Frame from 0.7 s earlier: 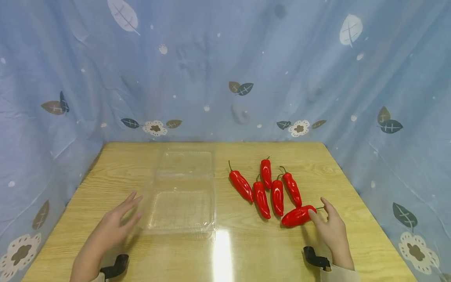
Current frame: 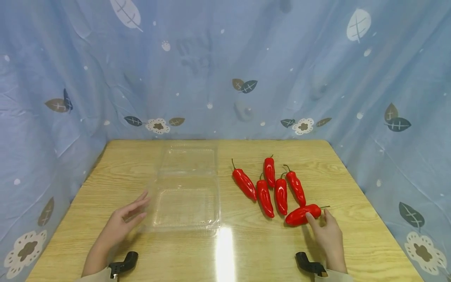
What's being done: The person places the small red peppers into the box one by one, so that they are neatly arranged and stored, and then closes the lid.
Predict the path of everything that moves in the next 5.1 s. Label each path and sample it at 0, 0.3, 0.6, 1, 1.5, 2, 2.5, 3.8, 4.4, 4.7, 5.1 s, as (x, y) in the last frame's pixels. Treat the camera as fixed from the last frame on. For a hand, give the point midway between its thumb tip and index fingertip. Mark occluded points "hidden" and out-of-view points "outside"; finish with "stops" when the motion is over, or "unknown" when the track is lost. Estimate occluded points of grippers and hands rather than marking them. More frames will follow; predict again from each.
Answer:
small red pepper: (303, 215) (303, 215) (303, 215) (305, 215) (305, 216) (305, 217) (307, 216) (293, 210) (271, 202) (258, 198) (246, 194)
right hand: (321, 212) (316, 210) (314, 211) (316, 211) (316, 210) (319, 208) (319, 206) (297, 196) (274, 188) (260, 185) (246, 181)

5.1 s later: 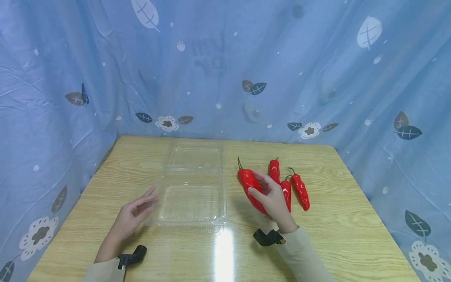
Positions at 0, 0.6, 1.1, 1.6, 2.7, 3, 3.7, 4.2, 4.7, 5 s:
small red pepper: (253, 190) (227, 181) (202, 181) (192, 183) (192, 209) (192, 213) (192, 216) (191, 218) (193, 213) (193, 212)
right hand: (251, 180) (224, 174) (198, 174) (186, 178) (185, 210) (186, 214) (187, 216) (186, 216) (185, 209) (185, 206)

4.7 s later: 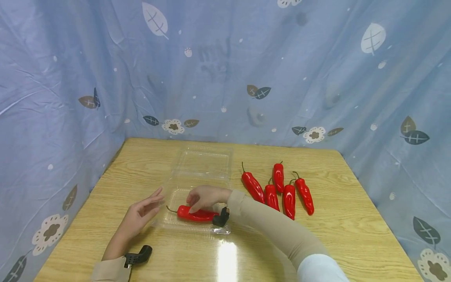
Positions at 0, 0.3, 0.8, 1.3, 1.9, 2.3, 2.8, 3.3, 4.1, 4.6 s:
right hand: (189, 210) (189, 207) (193, 196) (207, 185) (233, 179) (262, 176) (299, 177) (309, 181) (311, 187) (307, 189)

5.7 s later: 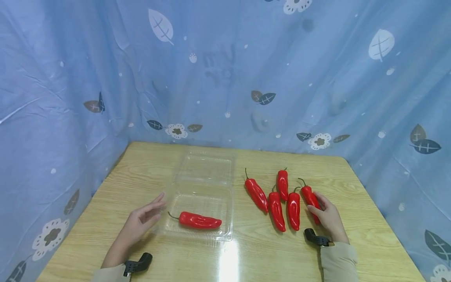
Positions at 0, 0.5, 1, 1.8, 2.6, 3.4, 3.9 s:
small red pepper: (311, 204) (313, 203) (315, 202) (315, 198) (308, 193) (277, 192) (255, 196)
right hand: (313, 200) (316, 199) (319, 197) (318, 192) (310, 188) (278, 191) (255, 195)

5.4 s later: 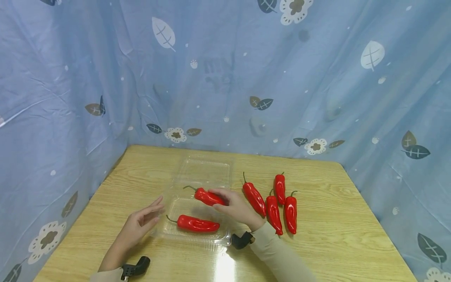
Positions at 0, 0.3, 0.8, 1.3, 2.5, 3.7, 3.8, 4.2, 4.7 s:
small red pepper: (211, 199) (207, 201) (203, 205) (204, 207) (203, 216) stops
right hand: (210, 199) (206, 201) (201, 205) (200, 208) (199, 217) (199, 213) (199, 212) (200, 207) (218, 193)

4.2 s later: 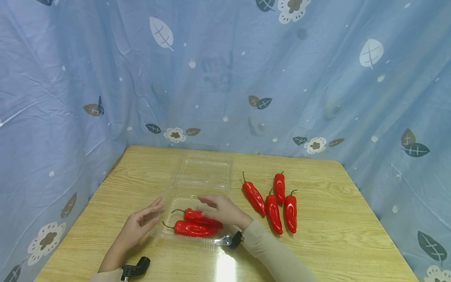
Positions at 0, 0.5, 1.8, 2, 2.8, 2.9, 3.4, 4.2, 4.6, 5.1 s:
small red pepper: (290, 214) (290, 214) (290, 214) (290, 214) (291, 213) (291, 213) (294, 210) (296, 209) (297, 208) (298, 206)
right hand: (200, 206) (218, 192) (294, 198) (297, 200) (294, 205) (293, 205) (295, 206) (297, 207) (300, 206) (300, 205)

